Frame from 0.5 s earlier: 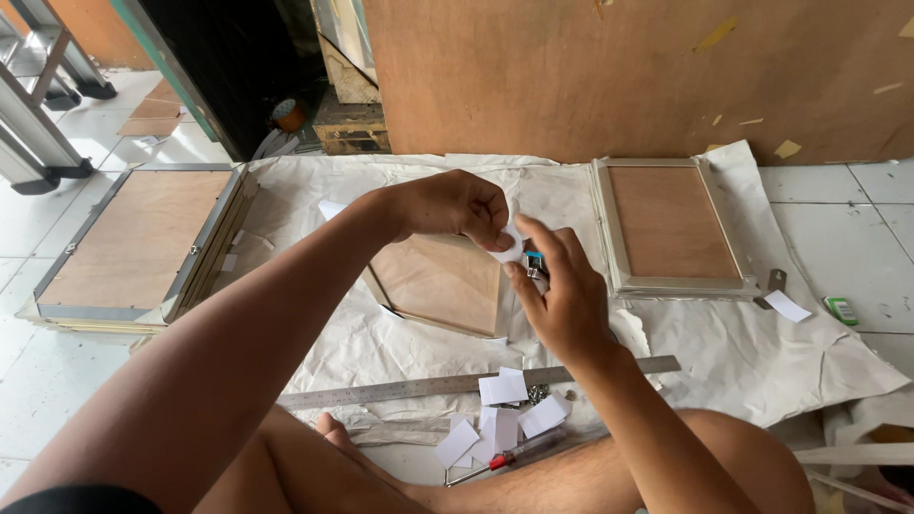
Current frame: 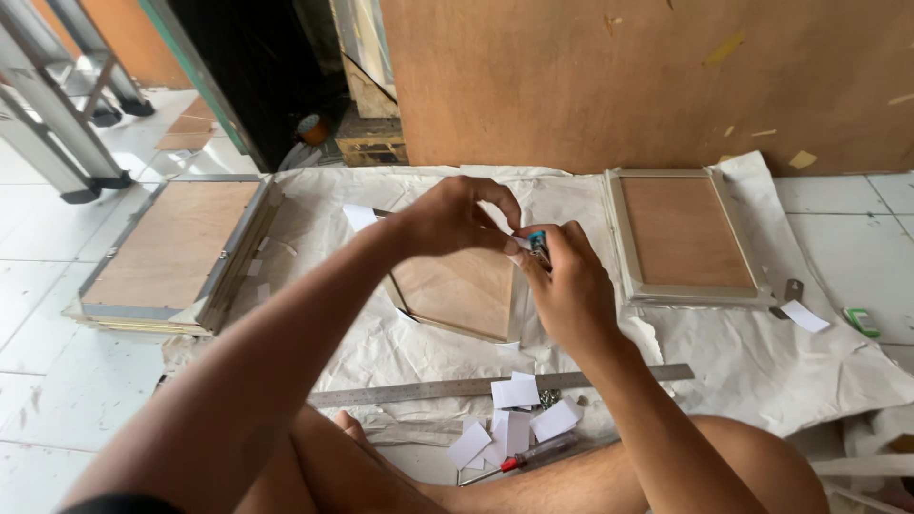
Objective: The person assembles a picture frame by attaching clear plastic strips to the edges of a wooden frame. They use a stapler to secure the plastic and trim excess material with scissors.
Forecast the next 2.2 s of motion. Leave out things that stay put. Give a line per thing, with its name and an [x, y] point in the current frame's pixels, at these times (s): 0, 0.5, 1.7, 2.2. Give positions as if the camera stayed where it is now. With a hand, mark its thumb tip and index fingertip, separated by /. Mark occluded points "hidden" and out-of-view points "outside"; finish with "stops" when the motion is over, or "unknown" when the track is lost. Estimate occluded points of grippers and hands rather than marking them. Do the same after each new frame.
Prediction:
wooden picture frame with white paper corners: [451, 286] [432, 306] [417, 350] [419, 348]
blue and metal stapler: [540, 250] [608, 333] [496, 392] [493, 391]
small white paper piece: [517, 243] [507, 314] [481, 405] [486, 405]
left hand: [517, 253]/[520, 228] [500, 310]/[500, 298] [472, 407]/[461, 367] [474, 402]/[491, 364]
right hand: [514, 253]/[526, 238] [607, 262]/[573, 288] [485, 414]/[475, 373] [492, 424]/[481, 374]

